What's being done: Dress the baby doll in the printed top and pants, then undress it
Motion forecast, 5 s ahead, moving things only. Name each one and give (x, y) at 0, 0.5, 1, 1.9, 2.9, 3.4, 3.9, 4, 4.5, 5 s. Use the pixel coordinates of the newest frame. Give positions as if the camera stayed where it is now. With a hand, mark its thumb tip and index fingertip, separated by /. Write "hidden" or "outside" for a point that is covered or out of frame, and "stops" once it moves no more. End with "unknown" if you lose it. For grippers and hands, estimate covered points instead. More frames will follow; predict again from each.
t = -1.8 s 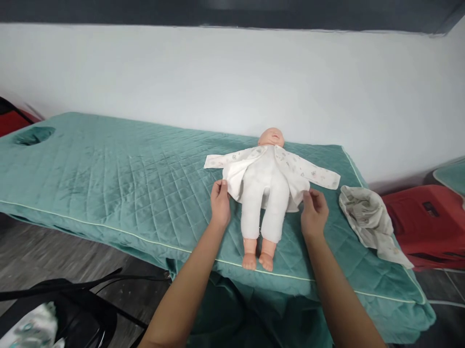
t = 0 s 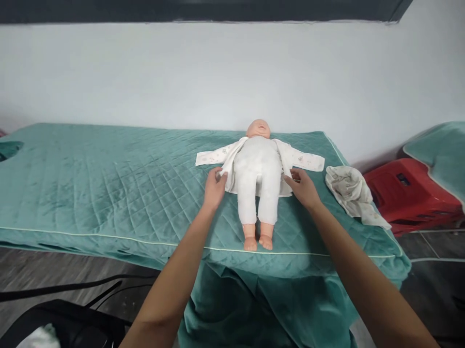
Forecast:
white printed baby top: (286, 158) (284, 156) (284, 155) (283, 148) stops
left hand: (227, 174)/(223, 169) (232, 176)/(234, 177) (231, 158)/(239, 163) (238, 153)/(245, 153) (211, 145)/(219, 143) (196, 148)/(198, 142) (189, 154)/(183, 148) (190, 151)/(184, 146) (228, 157)/(227, 156) (232, 173)/(231, 162)
right hand: (284, 178)/(287, 173) (285, 177)/(284, 176) (289, 160)/(285, 161) (278, 155)/(281, 152) (295, 149)/(291, 147) (314, 149)/(312, 144) unknown

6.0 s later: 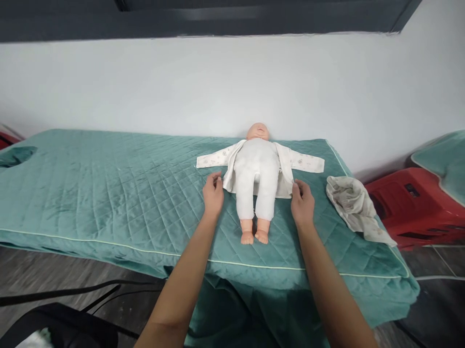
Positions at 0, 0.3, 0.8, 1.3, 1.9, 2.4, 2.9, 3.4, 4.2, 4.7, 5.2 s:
white printed baby pants: (355, 205) (355, 205) (355, 205) (354, 211) hidden hidden hidden hidden (240, 291) (243, 274) (253, 251)
left hand: (219, 179)/(221, 174) (230, 181)/(228, 176) (219, 191)/(222, 186) (223, 207)/(231, 200) unknown
right hand: (297, 186)/(295, 181) (293, 189)/(294, 182) (333, 214)/(340, 199) (355, 203)/(350, 198) unknown

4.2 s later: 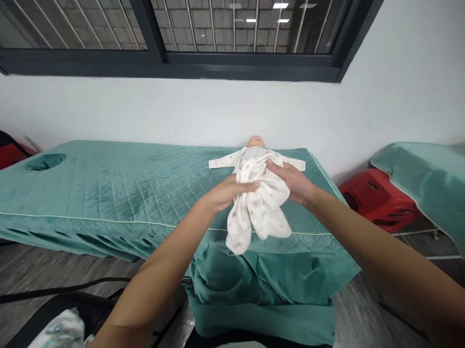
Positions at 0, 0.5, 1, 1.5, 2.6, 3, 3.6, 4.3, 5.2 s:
white printed baby pants: (256, 200) (256, 202) (257, 217) (258, 216) (261, 182) (256, 177) (247, 168) (252, 172) (253, 183)
left hand: (259, 185)/(263, 175) (264, 192)/(267, 186) (265, 201)/(266, 199) (268, 203)/(269, 204) (264, 167)/(263, 166) (257, 168)/(256, 167) (251, 170)/(251, 169) (250, 172)/(251, 170) (246, 177)/(249, 180)
right hand: (265, 162)/(254, 170) (270, 163)/(259, 164) (263, 206)/(262, 202) (271, 206)/(269, 203) (275, 175)/(272, 175) (272, 177)/(271, 174) (250, 170)/(253, 171) (252, 172)/(249, 172) (250, 181)/(248, 182)

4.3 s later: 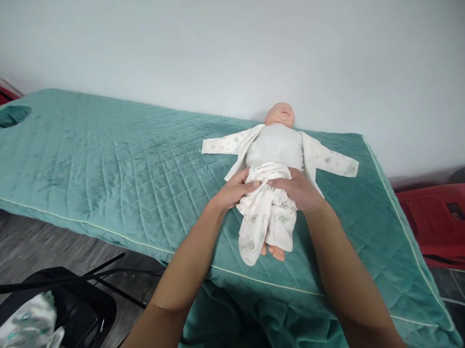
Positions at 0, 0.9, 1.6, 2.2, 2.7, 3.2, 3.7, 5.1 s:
white printed baby pants: (267, 210) (261, 224) (270, 242) (260, 237) (264, 230) (265, 211) (263, 219) (267, 214)
left hand: (262, 187)/(266, 175) (252, 201)/(258, 201) (256, 265)/(259, 252) (241, 242)/(237, 249) (240, 212)/(238, 217) (246, 174)/(248, 174) (246, 214)/(240, 221) (234, 183)/(238, 184)
right hand: (266, 184)/(261, 178) (260, 196)/(257, 194) (267, 213)/(269, 211) (260, 218)/(263, 212) (263, 210)/(263, 204) (263, 188)/(261, 187) (257, 203)/(254, 189) (270, 192)/(272, 193)

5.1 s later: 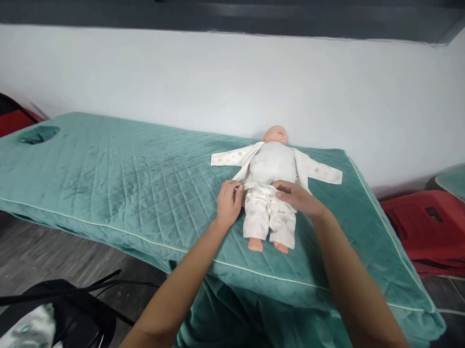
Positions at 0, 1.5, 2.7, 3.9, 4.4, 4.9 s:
white printed baby pants: (269, 213) (269, 213) (270, 213) (270, 205) stops
right hand: (271, 192)/(272, 194) (273, 186)/(272, 188) (326, 172)/(327, 173) (290, 180)/(288, 179) (295, 173)/(298, 169) (289, 173)/(289, 171)

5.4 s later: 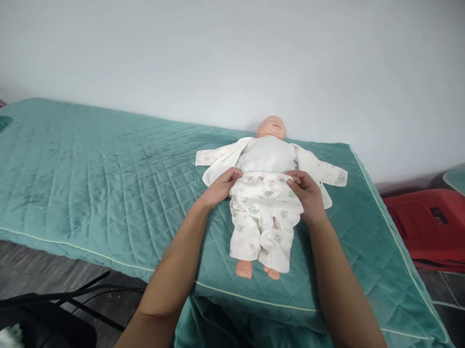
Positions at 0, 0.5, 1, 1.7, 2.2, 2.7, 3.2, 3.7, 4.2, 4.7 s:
left hand: (244, 179)/(243, 180) (242, 191)/(244, 179) (243, 187)/(242, 182) (243, 185)/(245, 181) (244, 185)/(246, 184) (244, 185)/(243, 183) (245, 184)/(244, 184) (245, 182)/(250, 185) (246, 184)/(247, 187) (254, 180)/(258, 174)
right hand: (288, 180)/(287, 176) (288, 180)/(288, 176) (288, 180)/(287, 176) (295, 171)/(297, 168) (295, 182)/(296, 170) (294, 189)/(296, 174) (288, 188)/(293, 183) (290, 186)/(293, 182) (285, 189)/(287, 180) (285, 180)/(283, 167)

